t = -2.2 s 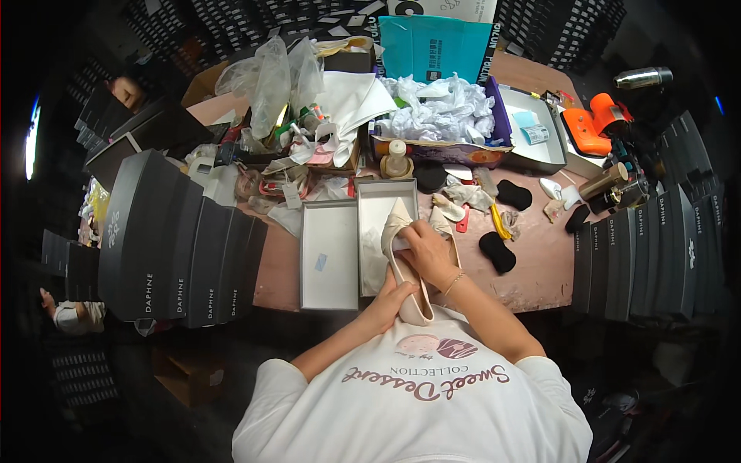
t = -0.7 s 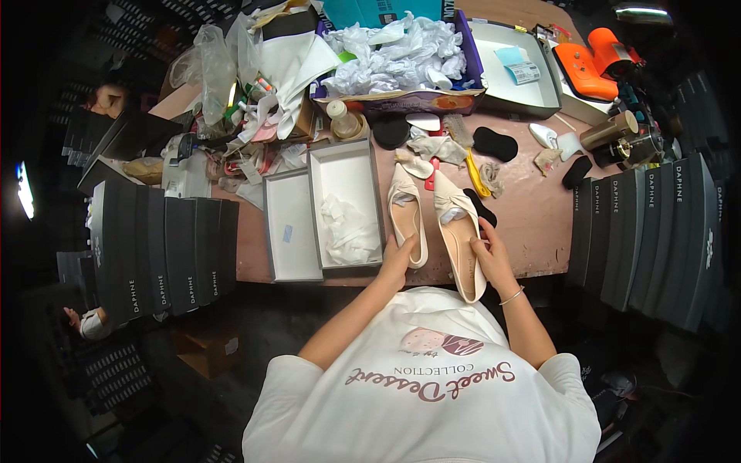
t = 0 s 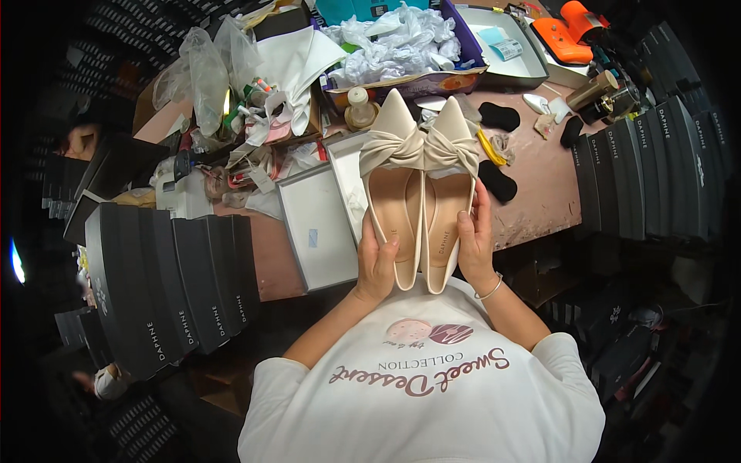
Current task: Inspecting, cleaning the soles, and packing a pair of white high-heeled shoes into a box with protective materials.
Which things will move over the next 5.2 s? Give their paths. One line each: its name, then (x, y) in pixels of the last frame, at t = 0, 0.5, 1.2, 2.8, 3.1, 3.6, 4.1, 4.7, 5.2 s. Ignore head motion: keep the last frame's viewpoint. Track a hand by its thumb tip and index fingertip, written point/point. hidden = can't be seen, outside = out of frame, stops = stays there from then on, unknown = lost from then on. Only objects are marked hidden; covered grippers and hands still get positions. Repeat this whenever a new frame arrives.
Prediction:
white high-heeled shoe: (394, 194) (413, 186) (385, 204) (394, 251) (385, 248) (392, 241) (391, 263) (387, 239) (377, 240)
white high-heeled shoe: (448, 197) (455, 186) (460, 201) (430, 197) stops
small stained white cleaning cloth: (437, 138) (437, 138) (437, 138) (427, 144) (413, 168) (426, 191) (389, 208) (405, 168) (360, 96)
left hand: (392, 239)/(383, 202) (415, 215)/(408, 196) (388, 235)/(410, 250) (383, 194)/(397, 187) (372, 197)/(390, 188) (388, 186)/(406, 168) (379, 199)/(393, 181) (363, 189)/(375, 176) (349, 191)/(363, 179)
right hand: (462, 213)/(476, 179) (471, 193)/(470, 170) (459, 212)/(439, 229) (432, 153)/(435, 144) (424, 186)/(431, 176) (424, 209)/(429, 194) (387, 217)/(401, 214) (397, 156)/(396, 159) (364, 110)/(352, 94)

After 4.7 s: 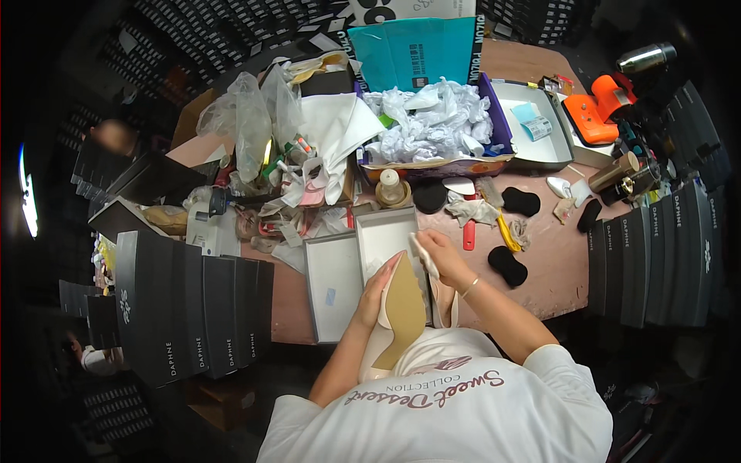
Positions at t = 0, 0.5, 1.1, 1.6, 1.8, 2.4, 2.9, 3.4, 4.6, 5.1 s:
white high-heeled shoe: (397, 313) (377, 303) (383, 310) (364, 312) (364, 313) (393, 328) (396, 332) (402, 335) (403, 338) (343, 301)
small stained white cleaning cloth: (423, 253) (389, 175) (482, 213) (402, 166) (390, 252) (381, 340) (405, 355) (399, 354) (395, 341) (451, 292)
clear plastic bottle with white cap: (391, 188) (387, 191) (446, 186) (394, 187) stops
left hand: (381, 268)/(394, 254) (368, 266)/(384, 255) (381, 266)/(395, 255) (359, 270)/(381, 257) (357, 271)/(378, 257) (379, 283)/(395, 268) (374, 287)/(395, 270) (376, 284)/(397, 268) (381, 281)/(410, 266) (324, 244)/(328, 226)
right hand: (417, 240)/(416, 242) (392, 190)/(383, 173) (485, 194)/(488, 188) (397, 172)/(394, 162) (400, 256)/(397, 242) (389, 339)/(397, 334) (405, 360)/(410, 354) (397, 353)/(401, 347) (395, 334)/(400, 331) (448, 301)/(448, 282)

